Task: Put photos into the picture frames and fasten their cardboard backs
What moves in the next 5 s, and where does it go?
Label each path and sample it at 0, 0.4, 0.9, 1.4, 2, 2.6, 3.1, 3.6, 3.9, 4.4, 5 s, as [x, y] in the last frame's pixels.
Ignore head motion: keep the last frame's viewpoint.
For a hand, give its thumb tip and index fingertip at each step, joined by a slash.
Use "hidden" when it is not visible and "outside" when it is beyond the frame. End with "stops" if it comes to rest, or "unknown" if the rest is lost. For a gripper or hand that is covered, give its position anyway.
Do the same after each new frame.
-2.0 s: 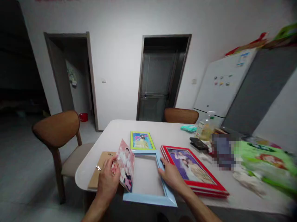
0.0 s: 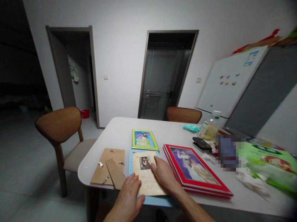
light blue picture frame: [148, 178] [149, 174] [149, 174] [149, 174] [149, 174] [149, 172] [149, 172] [150, 172] [150, 172] stops
brown cardboard frame back with stand: [110, 167] [110, 167] [111, 166] [130, 167] [151, 173] [151, 171] [151, 172] [151, 172] [150, 172] [148, 171] [147, 170]
left hand: [140, 196]/[142, 183] [142, 196]/[143, 184] [101, 189]/[104, 174] [124, 187]/[127, 172] [144, 199]/[144, 183] [147, 200]/[145, 188] [147, 205]/[144, 190] [147, 203]/[143, 179] [147, 203]/[143, 179] [145, 204]/[143, 188] [144, 202]/[143, 181]
right hand: [154, 164]/[153, 160] [152, 167]/[151, 164] [115, 182]/[118, 172] [145, 182]/[138, 174] [164, 189]/[156, 181] [161, 189]/[154, 180] [160, 167]/[157, 170] [158, 166]/[156, 168] [159, 168]/[156, 170] [154, 193]/[148, 195] [139, 170]/[137, 173]

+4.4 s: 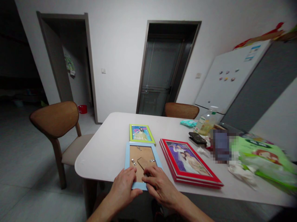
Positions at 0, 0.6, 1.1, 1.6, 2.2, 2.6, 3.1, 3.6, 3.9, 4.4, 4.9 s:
light blue picture frame: [143, 164] [143, 165] [142, 165] [142, 169] [144, 170] [141, 169] [142, 166] [162, 150] [190, 154] [188, 159] [190, 158]
pink couple photo with beige backing card: hidden hidden hidden hidden hidden hidden hidden [163, 149] [188, 152] [188, 158] [190, 157]
brown cardboard frame back with stand: [143, 163] [142, 163] [142, 164] [141, 167] [143, 167] [139, 167] [141, 164] hidden hidden hidden hidden
left hand: [140, 194]/[139, 180] [139, 193]/[138, 173] [138, 195]/[137, 176] [140, 201]/[138, 176] [142, 202]/[146, 179] [141, 204]/[145, 181] [137, 197]/[143, 179] [165, 165]/[155, 151] [182, 172]/[180, 163] [170, 172]/[166, 161] [145, 149]/[142, 143]
right hand: [149, 184]/[143, 186] [135, 163]/[133, 166] [139, 152]/[137, 152] [140, 147]/[140, 149] [143, 151]/[141, 153] [138, 150]/[138, 150] [154, 144]/[151, 144] [169, 154]/[167, 147] [199, 151]/[196, 144] [196, 150]/[193, 143] [151, 154]/[149, 146]

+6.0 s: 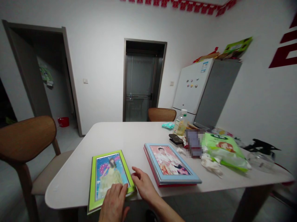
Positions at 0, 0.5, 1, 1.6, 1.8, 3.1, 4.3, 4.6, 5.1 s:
lime green picture frame: [110, 178] [113, 166] [122, 171] [122, 172] [122, 172] [123, 174] [123, 169] [124, 171] [127, 175]
brown cardboard frame back with stand: hidden [115, 167] [122, 171] [121, 172] [121, 172] [122, 174] [122, 169] [123, 166] [115, 164]
left hand: [121, 205]/[128, 187] [108, 172]/[98, 158] [112, 192]/[105, 179] [116, 202]/[118, 194] [116, 202]/[118, 192] [116, 204]/[118, 184] [116, 197]/[118, 179] [115, 195]/[117, 178] [109, 170]/[108, 165]
right hand: [134, 175]/[132, 168] [129, 172]/[127, 166] [132, 180]/[134, 170] [128, 187]/[123, 186] [124, 186]/[122, 188] unknown

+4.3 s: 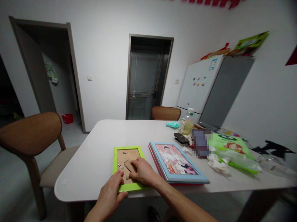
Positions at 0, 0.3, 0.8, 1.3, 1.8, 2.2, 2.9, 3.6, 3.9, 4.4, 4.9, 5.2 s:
lime green picture frame: [129, 166] [131, 168] [134, 172] [130, 167] [129, 167] [131, 167] [135, 158] [132, 169] stops
brown cardboard frame back with stand: [129, 166] [130, 163] [123, 161] [95, 164] [94, 170] [89, 172] stops
yellow-dress photo with beige backing card: hidden hidden hidden [129, 165] [129, 165] [131, 166] [131, 157] [106, 168] [111, 170] [113, 169] [115, 152] [121, 158]
left hand: [122, 193]/[125, 176] [122, 191]/[124, 175] [116, 167]/[115, 161] [86, 170]/[85, 165] [82, 173]/[80, 169] [118, 178]/[118, 168] [141, 176]/[138, 159] [93, 180]/[94, 171] [98, 181]/[97, 174] [107, 187]/[109, 174] [107, 169]/[111, 158] [115, 166]/[116, 159]
right hand: [132, 175]/[133, 169] [133, 167]/[133, 165] [125, 167]/[123, 159] [143, 166]/[142, 161] [131, 175]/[132, 175] [140, 168]/[140, 168] [140, 155]/[143, 142] [146, 167]/[145, 158] [147, 168]/[146, 163] [126, 168]/[125, 161] [120, 151]/[122, 142] [131, 159]/[127, 155]

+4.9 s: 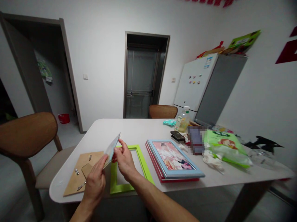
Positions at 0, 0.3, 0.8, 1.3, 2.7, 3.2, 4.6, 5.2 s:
brown cardboard frame back with stand: [86, 171] [86, 171] [86, 171] [86, 171] [127, 166] [127, 164] [125, 165] [125, 165]
yellow-dress photo with beige backing card: [111, 151] [117, 157] [135, 164] [130, 165] hidden hidden hidden hidden
left hand: [103, 169]/[107, 157] [111, 166]/[112, 158] [119, 180]/[119, 168] [121, 183]/[125, 175] [121, 183]/[123, 173] [128, 188]/[128, 182] [124, 191]/[124, 175] [122, 194]/[123, 175]
right hand: [116, 151]/[117, 141] [127, 158]/[124, 154] [142, 158]/[136, 154] [136, 156]/[137, 157] [141, 174]/[136, 167] [140, 174]/[136, 169] [131, 183]/[126, 183] [117, 170]/[118, 171]

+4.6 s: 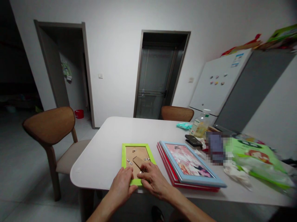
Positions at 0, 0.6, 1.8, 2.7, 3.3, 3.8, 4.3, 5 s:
light blue picture frame: [187, 162] [187, 162] [187, 162] [187, 162] [187, 162] [160, 159] [140, 146] hidden
lime green picture frame: [138, 163] [138, 165] [140, 171] [158, 148] [189, 159] [158, 145] [139, 136] [137, 136]
brown cardboard frame back with stand: [138, 162] [137, 163] [139, 170] hidden hidden hidden hidden hidden
yellow-dress photo with beige backing card: hidden hidden hidden [158, 146] [188, 158] [158, 144] [139, 135] [137, 131]
stack of red picture frames: [184, 175] [184, 175] [184, 175] [184, 175] [184, 175] [159, 163] [139, 150] [138, 150]
left hand: [135, 187]/[135, 172] [133, 189]/[135, 172] [138, 207]/[139, 184] [152, 159]/[139, 146] [184, 183]/[177, 163] [146, 162]/[144, 144] [126, 150]/[124, 139] [141, 133]/[132, 119]
right hand: [143, 180]/[138, 180] [129, 166]/[129, 167] [137, 148]/[137, 151] [173, 151]/[173, 143] [204, 161]/[198, 154] [169, 147]/[167, 144] unknown

